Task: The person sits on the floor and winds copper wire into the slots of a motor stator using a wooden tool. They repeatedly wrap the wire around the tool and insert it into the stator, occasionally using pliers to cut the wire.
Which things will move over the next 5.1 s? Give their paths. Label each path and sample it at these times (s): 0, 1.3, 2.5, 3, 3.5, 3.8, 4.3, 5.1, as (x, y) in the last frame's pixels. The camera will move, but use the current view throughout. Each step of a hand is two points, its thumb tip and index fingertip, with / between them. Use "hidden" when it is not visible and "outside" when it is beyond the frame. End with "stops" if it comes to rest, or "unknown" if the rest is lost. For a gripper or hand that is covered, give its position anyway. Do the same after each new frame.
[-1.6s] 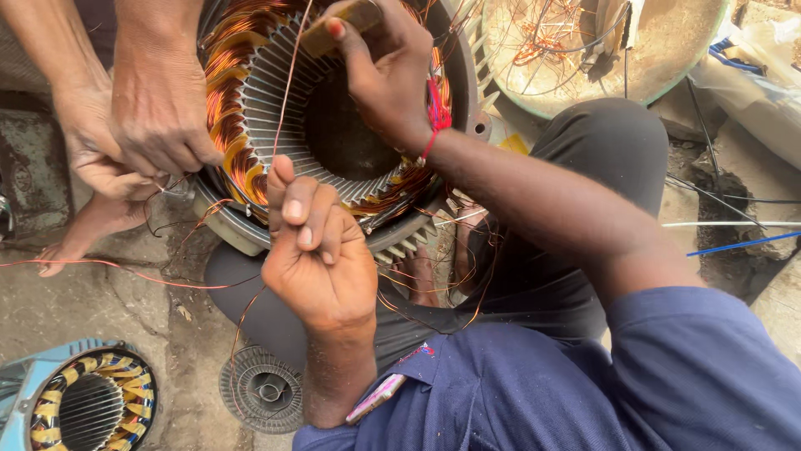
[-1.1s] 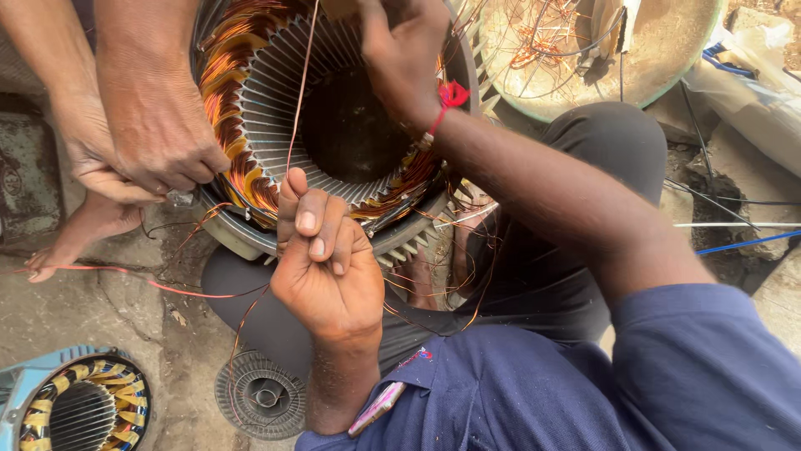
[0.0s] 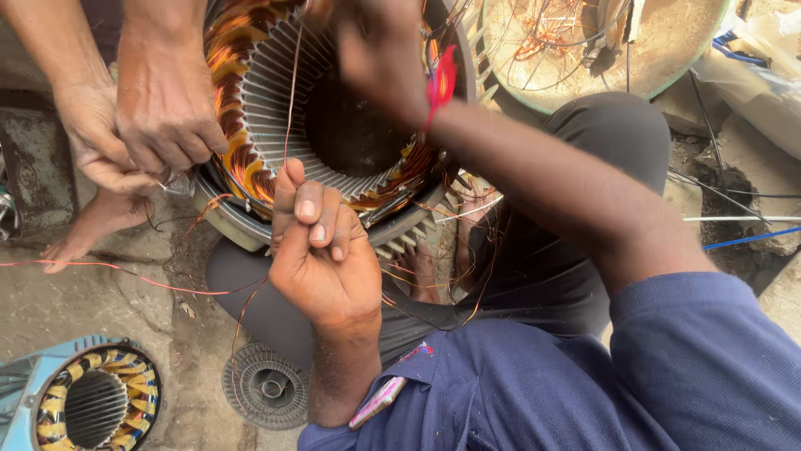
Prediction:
flat brown wooden tool: hidden (326, 85) (348, 2) (335, 0) (334, 82) (328, 115) (348, 9) hidden
reddish copper wire strand: (287, 148) (277, 156) (246, 129) (273, 151) (273, 153) (261, 152) (399, 163) (242, 135)
left hand: (291, 207)/(285, 163) (230, 184)/(246, 173) (248, 176)/(264, 147) (282, 221)/(266, 171) (284, 219)/(276, 172) (265, 212)/(257, 166) (292, 146)/(313, 134) (169, 136)/(196, 132)
right hand: (340, 29)/(327, 35) (333, 35)/(330, 41) outside (342, 19)/(335, 19) (345, 56)/(338, 57) (344, 64)/(342, 64) outside outside/(351, 23)

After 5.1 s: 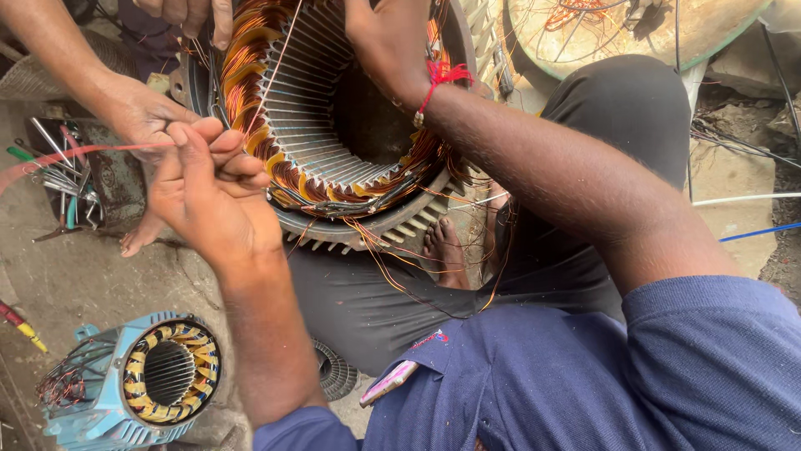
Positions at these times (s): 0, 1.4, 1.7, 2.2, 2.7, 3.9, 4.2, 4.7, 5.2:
flat brown wooden tool: hidden (374, 5) (380, 63) (374, 67) (363, 72) outside outside (355, 112) (361, 124)
reddish copper wire strand: (248, 130) (321, 139) (340, 137) (322, 105) (297, 124) (297, 124) (297, 124) (297, 124) (347, 77)
golden copper wire strand: hidden hidden hidden (419, 113) (368, 62) (327, 102) (333, 128) (331, 147) (295, 128)
left hand: (190, 135)/(215, 130) outside outside/(359, 46) (338, 33)/(351, 23) (323, 41)/(332, 24) (331, 139)/(348, 121) (336, 166)/(350, 145) (327, 179)/(340, 158) (294, 164)/(308, 139)
right hand: outside/(359, 11) outside (386, 60)/(370, 37) (371, 173)/(366, 151) (380, 98)/(384, 90) outside outside (342, 45)/(336, 52) (376, 135)/(378, 129)

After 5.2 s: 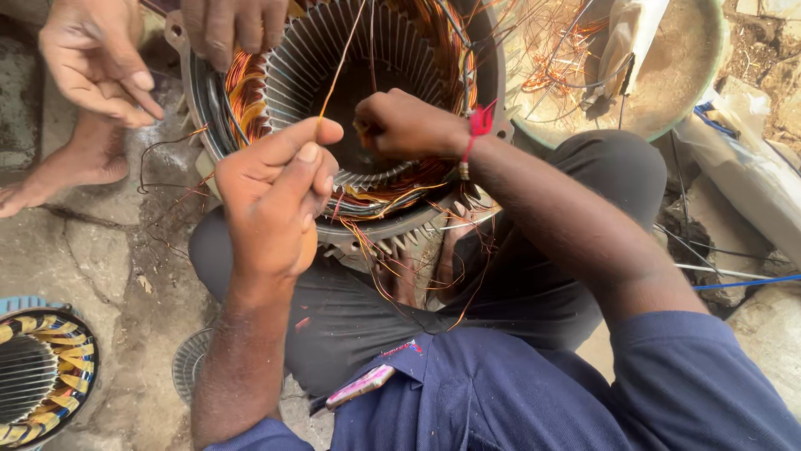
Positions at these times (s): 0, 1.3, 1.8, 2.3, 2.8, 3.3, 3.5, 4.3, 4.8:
flat brown wooden tool: (363, 128) (406, 11) (355, 61) (406, 4) outside (384, 21) (380, 33) (366, 86) (423, 22)
reddish copper wire strand: (373, 78) (373, 109) stops
golden copper wire strand: (323, 113) (307, 128) (316, 138) (303, 120) (340, 129) (319, 135) (319, 139) (315, 151) (334, 152)
left hand: (313, 149)/(332, 128) (311, 175)/(312, 144) (310, 183)/(318, 154) (299, 179)/(298, 126) (312, 153)/(334, 142) (322, 179)/(325, 151) (327, 184)/(329, 157) (323, 197)/(331, 167) (320, 190)/(311, 132)
right hand: (376, 142)/(379, 136) outside (387, 34)/(375, 46) outside/(409, 11) outside outside (391, 10)/(382, 30) (386, 54)/(367, 63) (425, 7)/(412, 7)

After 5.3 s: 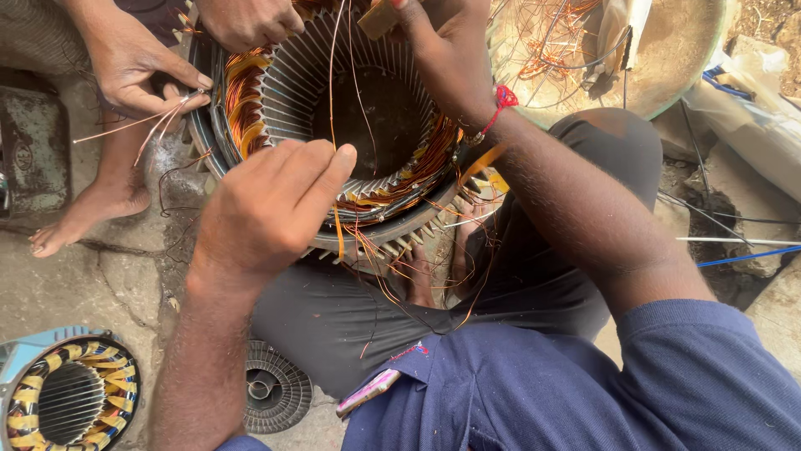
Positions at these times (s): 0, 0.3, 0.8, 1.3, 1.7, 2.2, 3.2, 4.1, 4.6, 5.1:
flat brown wooden tool: (379, 18) (369, 10) (342, 65) (352, 87) (360, 107) (389, 26) (344, 86) hidden hidden hidden
golden copper wire strand: (333, 138) (317, 121) (319, 152) (324, 155) (327, 161) (310, 168) (288, 140) (301, 173) (249, 231) (296, 143)
left hand: (330, 178)/(349, 142) (314, 146)/(316, 128) (289, 161)/(290, 153) (307, 164)/(303, 160) (309, 171)/(306, 166) (296, 184)/(297, 171) (305, 196)/(296, 152) (328, 123)/(304, 90) (267, 95)/(267, 68) (237, 132)/(261, 135)
right hand: outside outside (346, 71)/(347, 80) (351, 103)/(350, 118) (365, 106)/(367, 119) (392, 10)/(384, 4) (354, 41)/(346, 46) unknown

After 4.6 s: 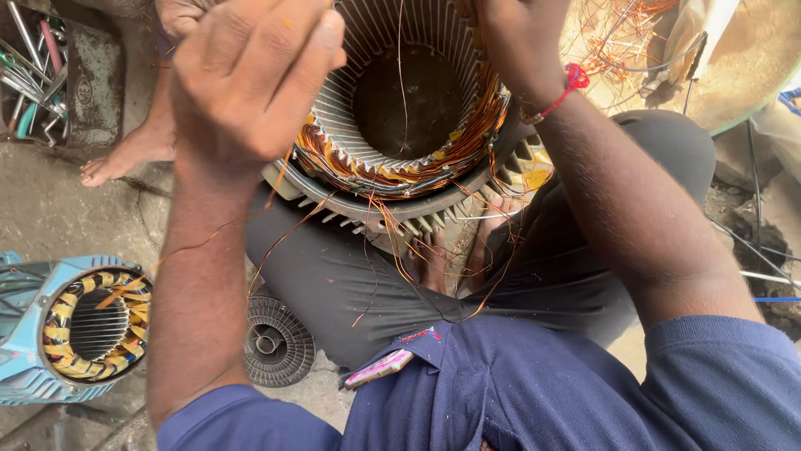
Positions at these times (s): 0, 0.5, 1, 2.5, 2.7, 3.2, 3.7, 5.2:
flat brown wooden tool: hidden hidden outside outside (398, 58) outside outside outside
golden copper wire strand: (278, 182) (335, 105) (347, 127) (332, 115) (331, 121) (360, 125) (364, 124) (279, 34)
left hand: (314, 49)/(318, 19) (280, 85)/(302, 92) (293, 132)/(315, 131) (341, 184)/(336, 137) (344, 189)/(339, 136) (365, 185)/(365, 138) (372, 180)/(374, 137) (316, 58)/(301, 37)

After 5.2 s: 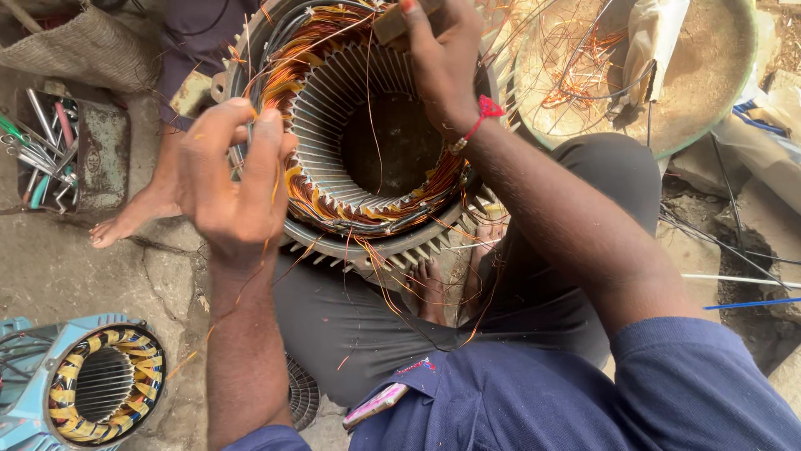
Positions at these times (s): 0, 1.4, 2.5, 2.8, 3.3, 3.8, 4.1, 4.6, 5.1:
flat brown wooden tool: (400, 20) (752, 281) (647, 377) (658, 385) (654, 382) hidden hidden hidden hidden
red-handled pliers: hidden (628, 352) (628, 352) (628, 352) (692, 334) outside (464, 134) (418, 120) (412, 118)
reddish copper wire strand: (373, 132) (373, 132) hidden hidden (302, 198) (348, 205) (357, 201) (356, 208) (354, 207)
golden copper wire strand: (257, 106) (346, 222) hidden hidden (314, 168) (325, 225) (340, 226) (349, 233) (345, 233)
left hand: (291, 122)/(275, 107) (307, 229)/(337, 209) unknown
right hand: (417, 6)/(412, 8) (750, 276)/(745, 277) (661, 364)/(656, 369) (640, 352)/(660, 366) (584, 336)/(592, 343) (749, 307)/(743, 299) (498, 180)/(489, 178) (435, 144)/(444, 150) (425, 141)/(432, 141)

